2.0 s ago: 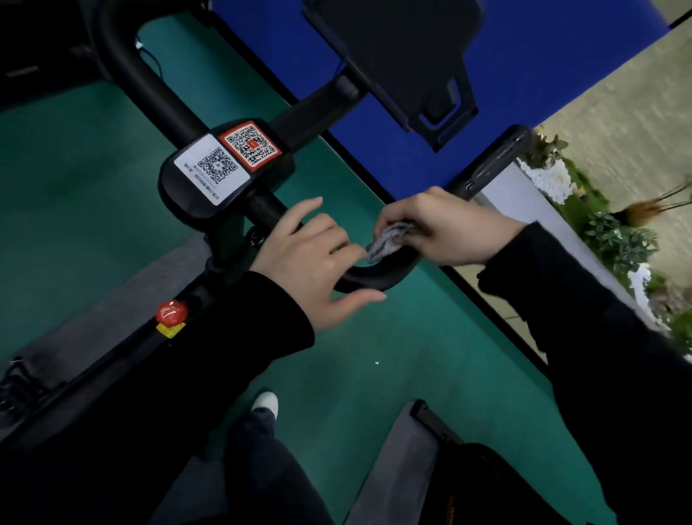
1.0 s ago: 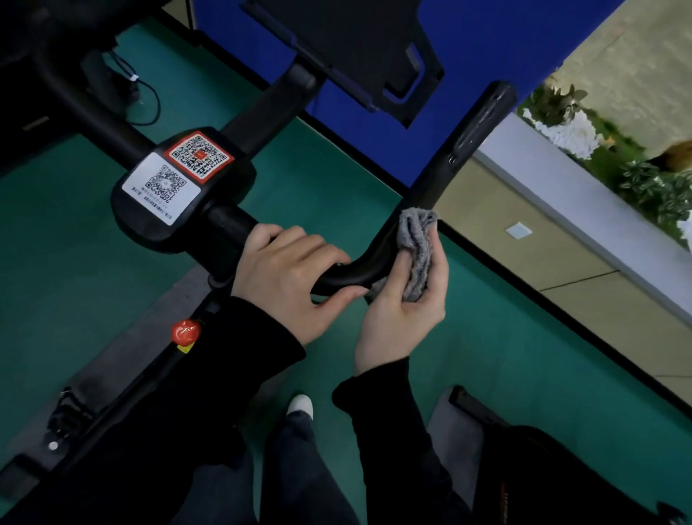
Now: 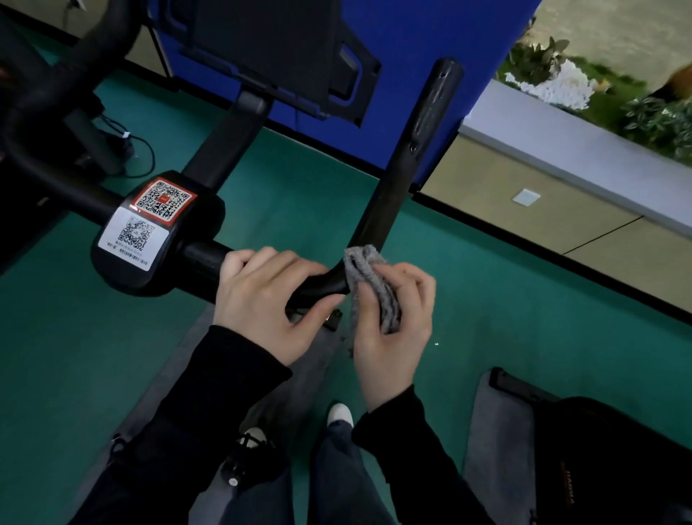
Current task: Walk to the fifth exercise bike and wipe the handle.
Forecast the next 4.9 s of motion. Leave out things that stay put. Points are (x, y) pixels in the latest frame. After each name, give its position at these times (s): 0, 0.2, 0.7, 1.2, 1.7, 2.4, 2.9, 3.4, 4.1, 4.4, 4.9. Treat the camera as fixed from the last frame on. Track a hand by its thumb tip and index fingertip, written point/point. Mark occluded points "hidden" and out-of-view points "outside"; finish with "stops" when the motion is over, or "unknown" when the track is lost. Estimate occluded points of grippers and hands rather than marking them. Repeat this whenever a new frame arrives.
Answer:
grey cleaning cloth: (373, 284) (383, 274) (372, 278) (359, 285) (375, 267) (413, 199) (370, 190) (359, 193) (383, 172) (400, 190) (416, 189)
left hand: (343, 285)/(324, 273) (340, 284)/(324, 273) (341, 284)/(325, 273) (341, 285)/(324, 274) (369, 264)/(340, 254) stops
right hand: (368, 282)/(371, 269) (381, 270)/(385, 258) (381, 266)/(379, 260) (360, 259)/(360, 247) (375, 250)/(370, 242) (406, 194)/(411, 177) (362, 191)/(359, 190) (354, 198)/(349, 204) (385, 168)/(373, 165) (401, 197)/(401, 178) (416, 184)/(423, 172)

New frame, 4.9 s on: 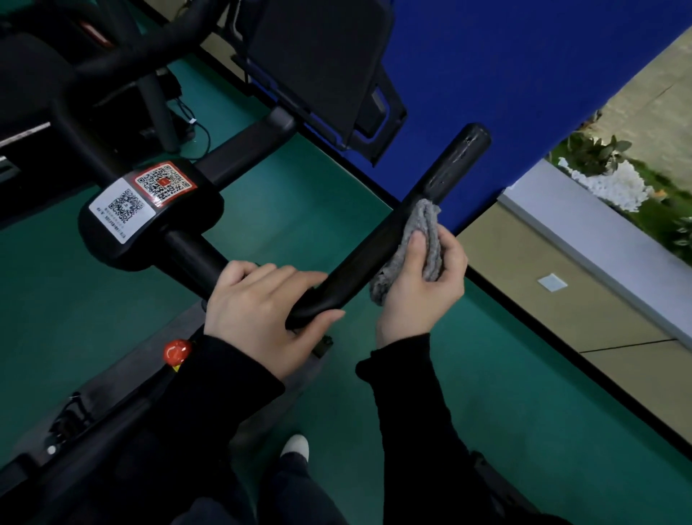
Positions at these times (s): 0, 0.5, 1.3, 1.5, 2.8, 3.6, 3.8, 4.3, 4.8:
grey cleaning cloth: (415, 242) (386, 274) (373, 291) (408, 259) (412, 191) (421, 163) (419, 173) (430, 158) (492, 143)
left hand: (343, 303)/(323, 286) (378, 276)/(350, 247) (377, 281)/(362, 241) (383, 272)/(357, 236) (408, 252)/(373, 218) (400, 237)/(375, 215) (402, 234)/(374, 217) (423, 212)/(398, 193) (430, 211)/(410, 180)
right hand: (417, 237)/(427, 228) (390, 263)/(390, 253) (378, 274)/(380, 265) (415, 250)/(419, 241) (411, 179)/(408, 185) (412, 167)/(414, 176) (414, 171)/(408, 182) (433, 153)/(429, 158) (497, 126)/(491, 112)

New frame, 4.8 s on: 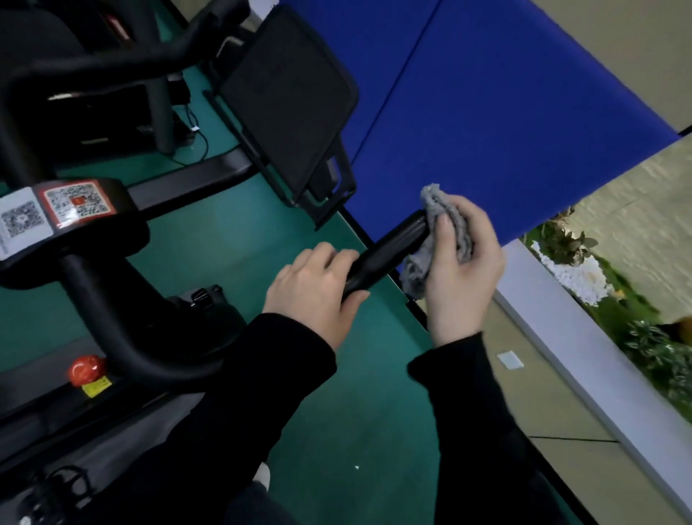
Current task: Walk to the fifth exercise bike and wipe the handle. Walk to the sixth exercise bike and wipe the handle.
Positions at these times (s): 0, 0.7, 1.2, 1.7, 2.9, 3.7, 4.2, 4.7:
grey cleaning cloth: (437, 233) (431, 248) (391, 292) (383, 292) outside outside outside (562, 331)
left hand: (368, 284)/(355, 248) (358, 296)/(351, 262) (358, 293)/(351, 260) (361, 291)/(351, 257) (394, 479)/(408, 418) outside/(446, 523) (457, 447)/(446, 406) (449, 330)/(434, 302)
right hand: (443, 218)/(440, 203) (447, 229)/(444, 211) (396, 268)/(399, 244) (385, 269)/(386, 244) outside/(510, 508) outside (618, 524)/(616, 515) (565, 324)/(560, 315)

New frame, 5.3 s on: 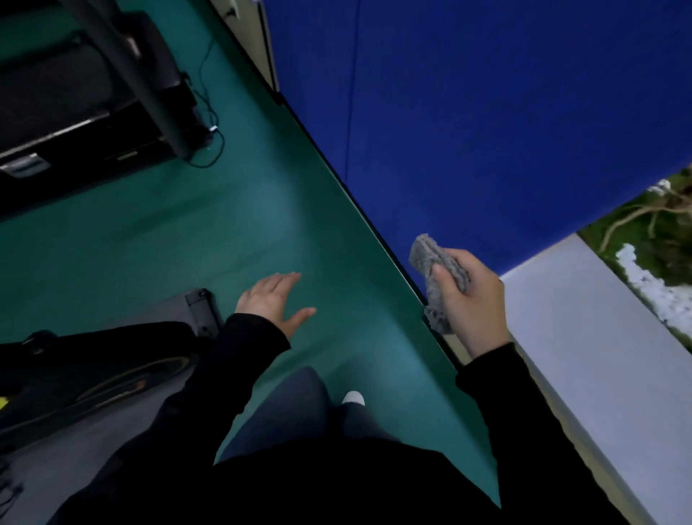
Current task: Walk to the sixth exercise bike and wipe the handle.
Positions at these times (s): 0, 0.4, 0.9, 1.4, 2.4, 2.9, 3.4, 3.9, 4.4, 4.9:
grey cleaning cloth: (436, 275) (346, 175) (264, 83) (199, 1) outside outside outside outside outside outside
left hand: (312, 303)/(296, 267) (262, 239)/(240, 218) (217, 158)/(193, 148) (181, 97)/(150, 98) (9, 95)/outside outside outside outside outside outside
right hand: (434, 263)/(428, 254) (345, 166)/(339, 158) (260, 75)/(255, 71) outside outside outside outside outside outside outside

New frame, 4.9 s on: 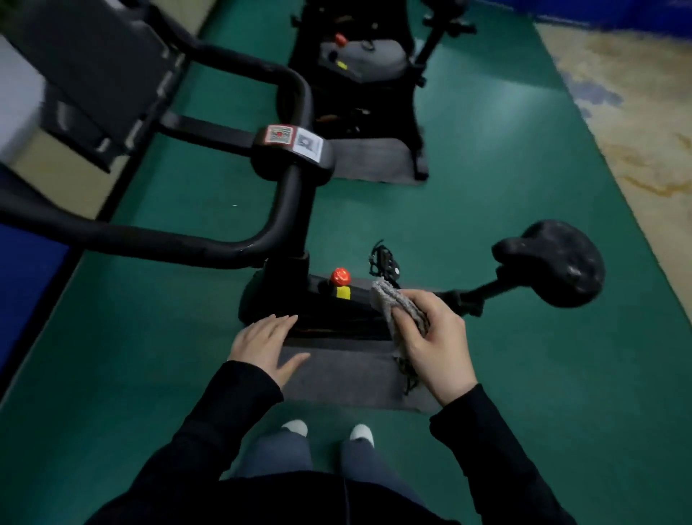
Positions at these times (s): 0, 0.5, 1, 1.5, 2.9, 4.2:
grey cleaning cloth: (398, 312) (352, 275) (247, 227) (134, 171) (1, 177) (78, 209)
left hand: (308, 342)/(295, 303) (271, 366)/(232, 339) (184, 335)/(137, 315) (85, 298)/(49, 286) (60, 229)/outside (68, 240)/outside
right hand: (396, 308)/(389, 299) (352, 278)/(341, 270) (245, 220)/(228, 212) (125, 167)/(88, 155) (11, 180)/outside (38, 187)/(14, 202)

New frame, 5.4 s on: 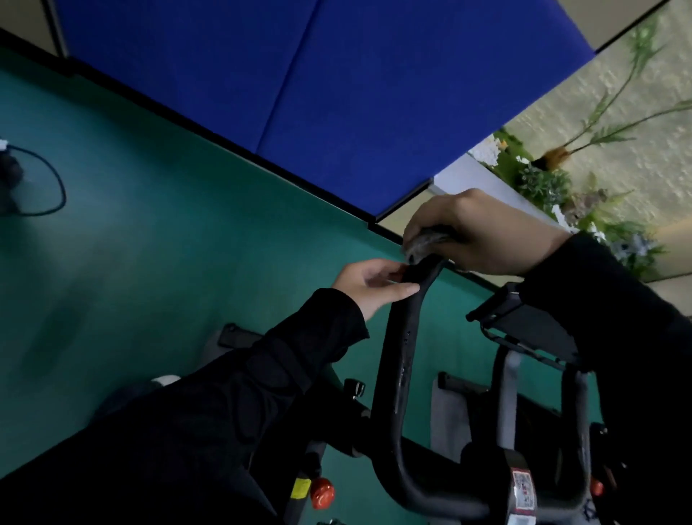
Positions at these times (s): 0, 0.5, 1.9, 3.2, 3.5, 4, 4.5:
grey cleaning cloth: (427, 242) (420, 246) (429, 319) (412, 337) (408, 374) (374, 346) (357, 309)
left hand: (412, 290)/(410, 273) (412, 291)/(408, 273) (457, 257)/(454, 254) (459, 275)/(438, 267) (448, 276)/(439, 270) (450, 268)/(436, 266) (447, 267)/(436, 270)
right hand: (422, 242)/(406, 244) (419, 242)/(409, 254) (435, 308)/(430, 295) (421, 332)/(428, 335) (416, 372)/(423, 379) (386, 356)/(388, 363) (366, 337)/(369, 349)

